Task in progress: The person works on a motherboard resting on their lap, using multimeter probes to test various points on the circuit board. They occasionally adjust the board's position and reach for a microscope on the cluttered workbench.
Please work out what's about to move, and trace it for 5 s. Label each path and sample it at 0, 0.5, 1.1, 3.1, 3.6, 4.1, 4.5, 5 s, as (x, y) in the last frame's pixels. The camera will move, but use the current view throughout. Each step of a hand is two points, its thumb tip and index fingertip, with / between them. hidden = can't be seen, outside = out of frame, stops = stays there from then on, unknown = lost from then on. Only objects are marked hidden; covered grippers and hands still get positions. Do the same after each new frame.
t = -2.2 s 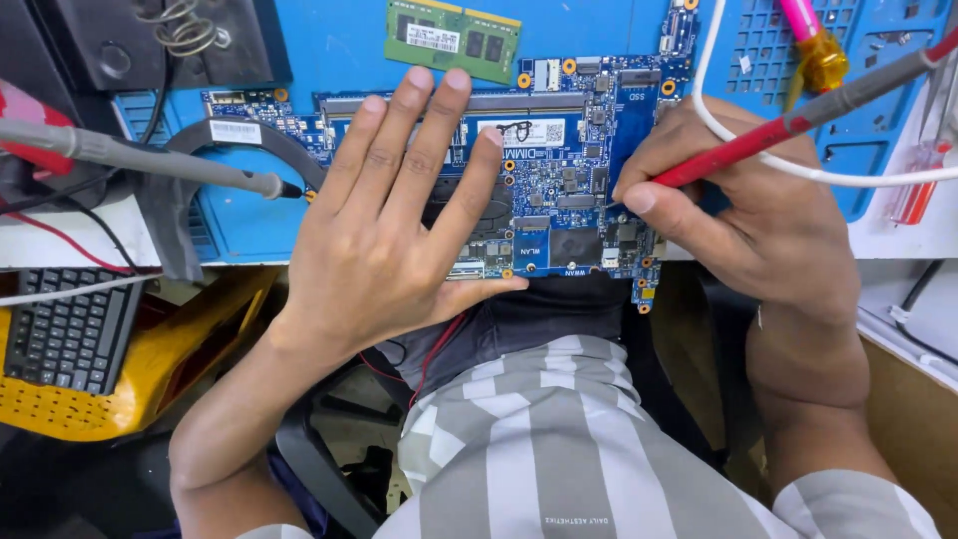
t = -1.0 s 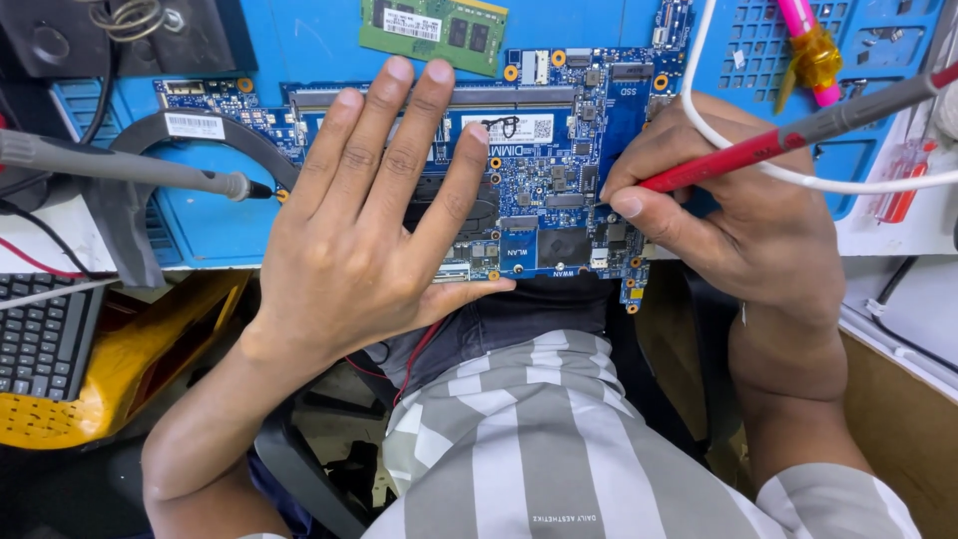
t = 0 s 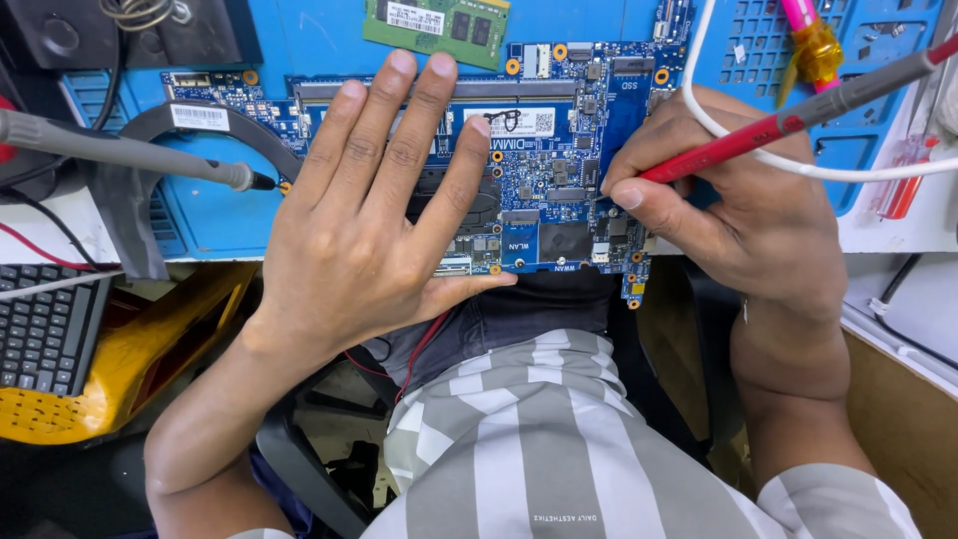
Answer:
blue laptop motherboard: (493, 162) (493, 162) (515, 181) hidden (620, 131) (617, 128) (610, 123) (591, 122)
red multimeter probe: (763, 132) (757, 133) (741, 126) hidden outside outside outside outside

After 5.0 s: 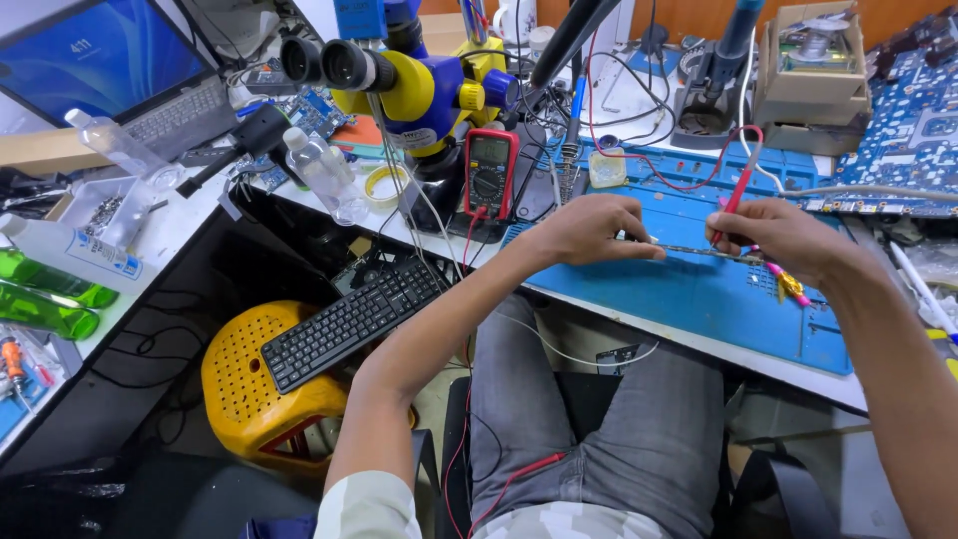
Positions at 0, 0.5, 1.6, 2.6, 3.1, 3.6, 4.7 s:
blue laptop motherboard: (681, 250) (676, 260) (665, 266) (658, 270) (635, 265) (622, 265) (617, 267)
red multimeter probe: (739, 189) (740, 204) (718, 241) (701, 266) (717, 279) (750, 294) (743, 295)
left hand: (658, 257)/(652, 250) (653, 278)/(646, 260) (654, 287)/(646, 257) (648, 295)/(638, 259) (642, 305)/(628, 267) (628, 274)/(627, 270) (629, 278)/(623, 271)
right hand: (709, 217)/(712, 250) (709, 230)/(713, 260) (703, 244)/(703, 262) (696, 249)/(695, 266) (685, 291)/(689, 294) (690, 296)/(695, 303) (686, 296)/(691, 302)

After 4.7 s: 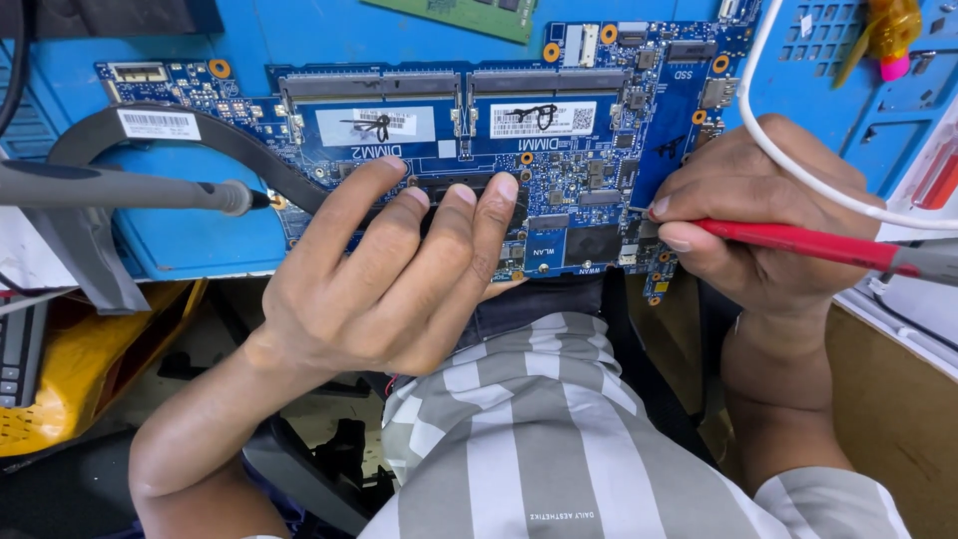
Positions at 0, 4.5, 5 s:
blue laptop motherboard: (472, 162) (638, 184) (646, 196)
left hand: (514, 191)/(497, 188) (617, 226)/(549, 186) (600, 250)/(528, 194)

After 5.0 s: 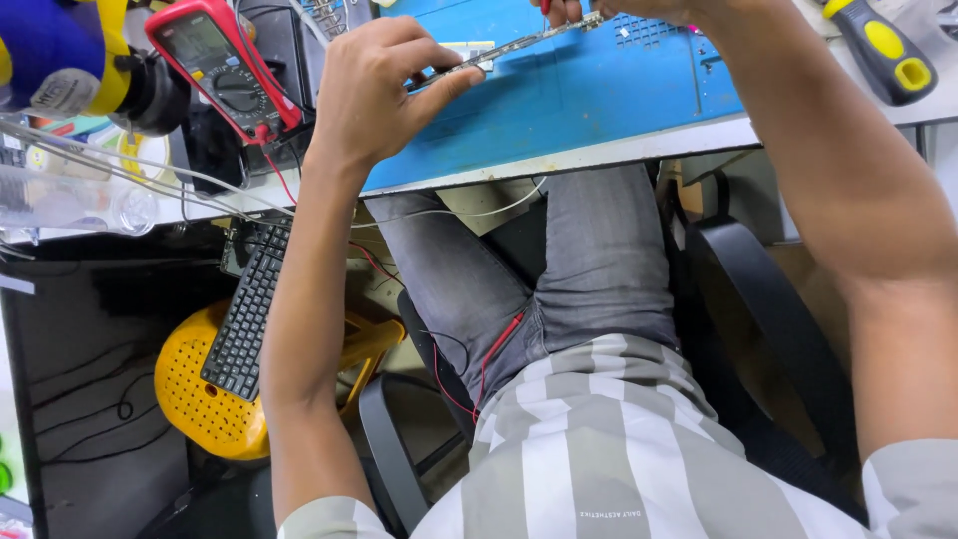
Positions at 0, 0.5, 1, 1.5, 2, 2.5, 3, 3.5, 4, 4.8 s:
red multimeter probe: hidden (535, 0) outside outside outside outside outside outside outside outside
left hand: (480, 73)/(455, 67) (469, 72)/(449, 67) stops

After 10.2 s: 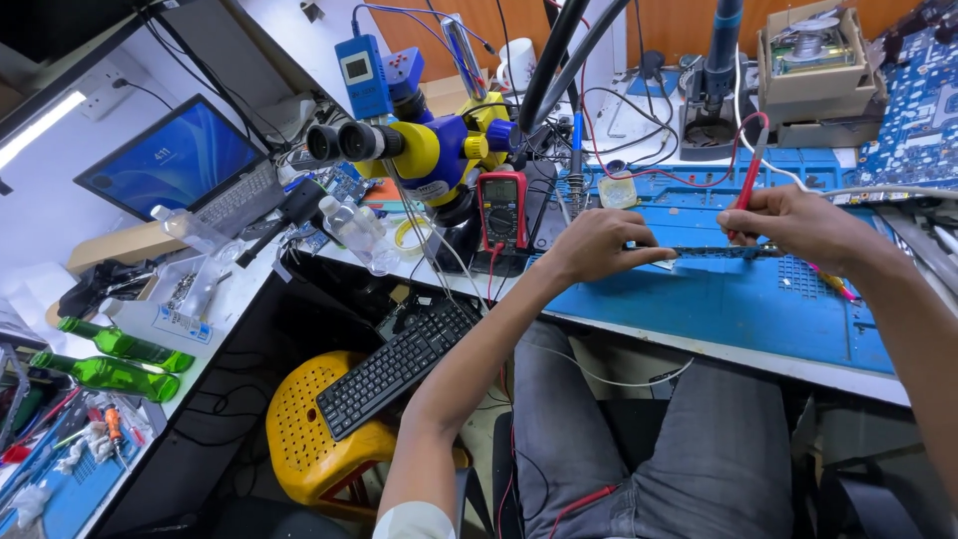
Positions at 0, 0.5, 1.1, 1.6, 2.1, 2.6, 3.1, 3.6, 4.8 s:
blue laptop motherboard: (689, 253) (694, 250) (696, 249) (697, 250) (697, 252) (684, 260) (685, 264) (669, 292) (661, 294)
red multimeter probe: (750, 180) (749, 188) (754, 184) (754, 186) (753, 188) (755, 202) (756, 208) (757, 250) (763, 274)
left hand: (668, 258)/(656, 254) (670, 256)/(658, 255) (677, 254)/(662, 253) (677, 256)/(663, 254) (675, 258)/(661, 253) (674, 272)/(657, 261) (675, 282)/(653, 267) (672, 328)/(656, 291) (666, 336)/(653, 295)
right hand: (719, 217)/(721, 242) (717, 215)/(735, 247) (725, 218)/(727, 233) (725, 218)/(727, 234) (724, 221)/(724, 235) (724, 232)/(725, 243) (725, 238)/(724, 248) (718, 288)/(722, 292) (718, 297)/(724, 299)

